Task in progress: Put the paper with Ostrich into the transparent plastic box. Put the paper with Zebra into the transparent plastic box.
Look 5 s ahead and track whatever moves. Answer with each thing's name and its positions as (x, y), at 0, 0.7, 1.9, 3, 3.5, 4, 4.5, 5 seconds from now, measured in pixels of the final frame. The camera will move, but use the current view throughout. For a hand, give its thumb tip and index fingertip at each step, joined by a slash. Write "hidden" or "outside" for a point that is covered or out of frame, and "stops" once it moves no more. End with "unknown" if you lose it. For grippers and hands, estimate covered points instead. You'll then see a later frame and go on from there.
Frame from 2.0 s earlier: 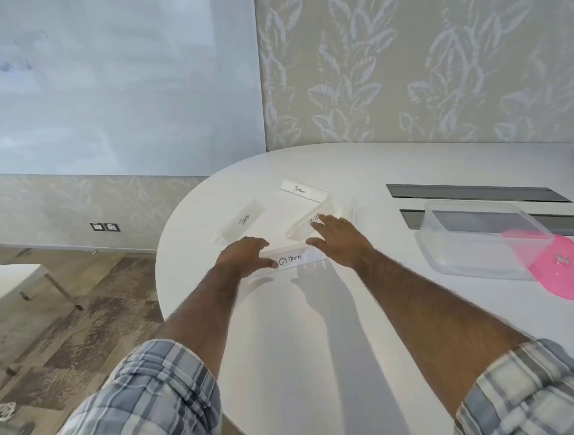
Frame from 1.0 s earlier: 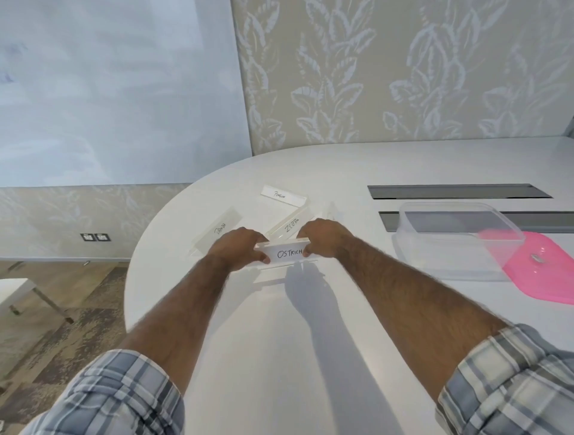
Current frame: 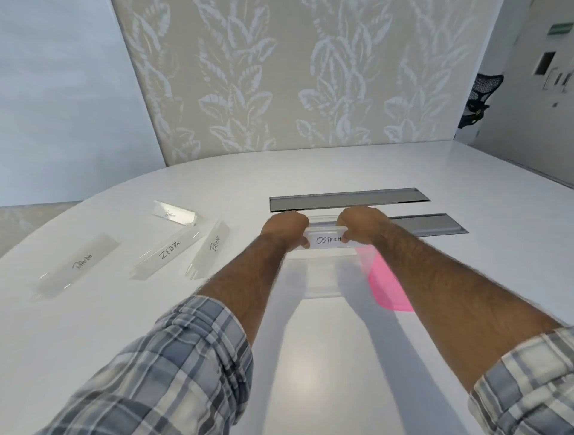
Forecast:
Ostrich name card: (324, 239) (321, 251) stops
Zebra name card: (167, 251) (167, 251) (167, 251) (168, 250) (160, 251) (143, 243) (183, 216) (289, 216)
left hand: (305, 245)/(301, 230) (298, 252)/(296, 244) (294, 233)/(292, 232) (157, 264)/(146, 260) (134, 264)/(132, 258) (115, 254)/(118, 239) (152, 225)/(161, 211) (265, 225)/(271, 209)
right hand: (345, 240)/(341, 224) (340, 251)/(338, 240) (327, 234)/(325, 227) (197, 241)/(199, 235) (175, 240)/(176, 236) (158, 238)/(152, 221) (198, 214)/(192, 201) (307, 219)/(302, 204)

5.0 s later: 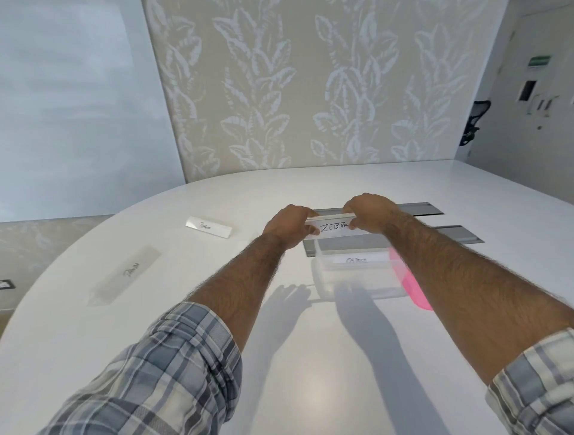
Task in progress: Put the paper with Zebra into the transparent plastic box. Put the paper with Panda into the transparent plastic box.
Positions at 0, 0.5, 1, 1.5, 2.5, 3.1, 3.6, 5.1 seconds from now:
Zebra name card: (331, 225) (363, 243) (359, 261) (359, 274) hidden hidden hidden hidden
Panda name card: (126, 274) (126, 274) (126, 274) (126, 274) (126, 274) (131, 271) (138, 270) (266, 240)
left hand: (315, 232)/(319, 219) (349, 249)/(348, 235) (348, 262)/(344, 255) (344, 275)/(341, 265) (222, 233)/(214, 235) (122, 284)/(105, 282) (113, 290)/(108, 281) (247, 253)/(250, 233)
right hand: (352, 227)/(345, 214) (384, 244)/(375, 232) (383, 259)/(376, 251) (380, 259)/(376, 261) (291, 236)/(292, 235) (186, 249)/(185, 248) (156, 251)/(149, 243) (290, 236)/(283, 226)

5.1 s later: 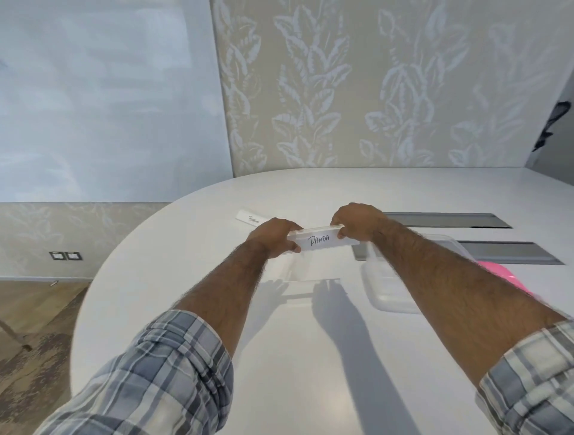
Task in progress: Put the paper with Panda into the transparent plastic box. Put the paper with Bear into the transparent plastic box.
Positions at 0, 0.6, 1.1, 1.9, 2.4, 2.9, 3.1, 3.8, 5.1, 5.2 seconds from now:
Panda name card: (318, 239) (418, 248) (412, 261) (409, 267) (403, 266) stops
Bear name card: (289, 267) (289, 267) (289, 267) (289, 267) (289, 267) (299, 251) (299, 255) (297, 242) (409, 257) (407, 259)
left hand: (301, 250)/(304, 230) (400, 255)/(398, 236) (394, 265)/(390, 252) (394, 262)/(393, 255) (320, 248)/(303, 243) (298, 274)/(288, 265) (284, 272)/(281, 261) (271, 253)/(277, 236) (388, 262)/(391, 244) (387, 264)/(389, 247)
right hand: (346, 237)/(339, 226) (450, 249)/(440, 236) (439, 256)/(430, 247) (433, 259)/(426, 257) (422, 246)/(417, 243) (382, 247)/(380, 248) (368, 245)/(368, 245) (319, 240)/(317, 223) (441, 257)/(434, 245) (441, 260)/(433, 248)

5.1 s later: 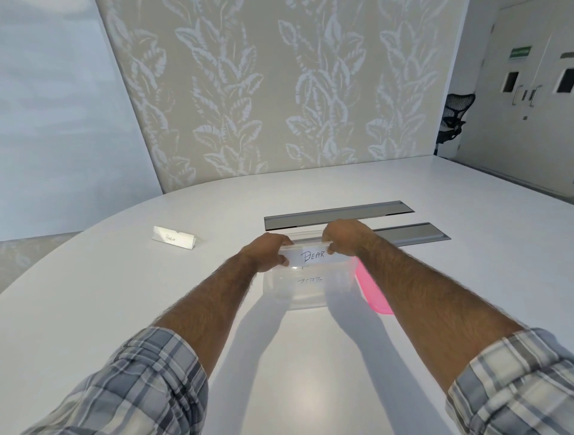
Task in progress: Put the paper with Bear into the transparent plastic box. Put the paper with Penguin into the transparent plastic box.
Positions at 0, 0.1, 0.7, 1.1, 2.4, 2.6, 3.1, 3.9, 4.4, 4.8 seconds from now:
Bear name card: (309, 255) (310, 256) (315, 271) (315, 276) stops
Penguin name card: (174, 238) (174, 238) (174, 238) (174, 238) (168, 239) (172, 239) (184, 240) (182, 253) (192, 243) (246, 219)
left hand: (284, 263)/(288, 245) (285, 265)/(288, 248) (287, 270)/(291, 261) (290, 277)/(289, 267) (126, 254)/(127, 231) (131, 245)/(133, 223) (148, 240)/(155, 221) (152, 251)/(162, 241) (157, 242)/(168, 236) (216, 223)/(223, 214)
right hand: (331, 251)/(326, 240) (332, 254)/(327, 243) (336, 262)/(334, 259) (337, 258)/(334, 262) (194, 251)/(203, 244) (186, 247)/(195, 237) (181, 241)/(195, 232) (186, 254)/(191, 242) (201, 244)/(203, 230) (266, 216)/(262, 205)

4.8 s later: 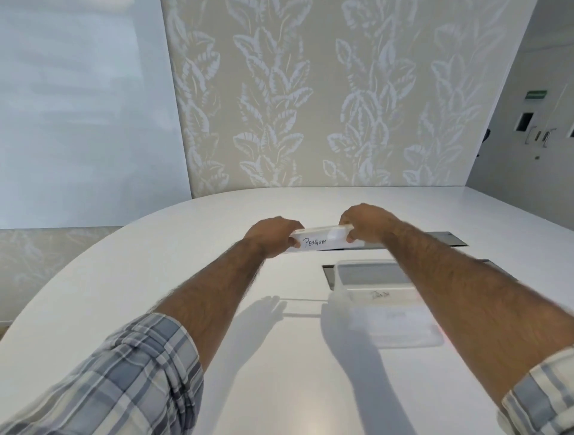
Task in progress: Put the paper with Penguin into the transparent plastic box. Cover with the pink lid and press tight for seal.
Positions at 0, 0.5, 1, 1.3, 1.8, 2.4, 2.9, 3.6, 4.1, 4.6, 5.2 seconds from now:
Penguin name card: (321, 239) (394, 263) (389, 280) (388, 283) (383, 293) (390, 295) (390, 295) (390, 295) (390, 295) (390, 295) hidden
pink plastic lid: (451, 314) (451, 314) (451, 314) (451, 314) (451, 314) (451, 314) (451, 314) (455, 318) (474, 327) (498, 291) (398, 225)
left hand: (296, 242)/(302, 233) (366, 265)/(367, 251) (361, 282)/(361, 267) (358, 284)/(359, 273) (356, 291)/(355, 281) (380, 284)/(371, 273) (483, 308)/(473, 307) (492, 352)/(469, 337) (483, 347)/(465, 336) (502, 314)/(490, 296) (409, 270)/(399, 261)
right hand: (352, 241)/(345, 228) (420, 265)/(410, 248) (415, 278)/(403, 264) (413, 277)/(400, 265) (410, 280)/(398, 276) (438, 259)/(433, 264) (498, 307)/(495, 300) (518, 338)/(527, 338) (536, 348)/(555, 352) (571, 324)/outside (444, 266)/(448, 264)

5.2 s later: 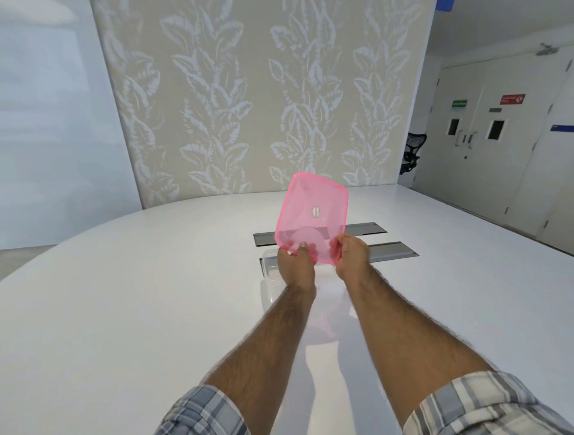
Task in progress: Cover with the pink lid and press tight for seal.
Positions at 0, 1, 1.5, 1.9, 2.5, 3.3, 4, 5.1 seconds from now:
pink plastic lid: (313, 216) (307, 255) (307, 261) (305, 263) stops
left hand: (305, 247)/(299, 241) (270, 252)/(265, 251) (270, 257)/(268, 265) (264, 257)/(261, 262) (261, 255)/(261, 256) (265, 245)/(259, 252) (303, 247)/(289, 238) (308, 257)/(285, 243)
right hand: (335, 242)/(335, 240) (339, 259)/(354, 260) (339, 266)/(352, 264) (334, 259)/(342, 262) (338, 247)/(337, 260) (338, 248)/(339, 255) (338, 247)/(339, 255) (331, 241)/(331, 248)

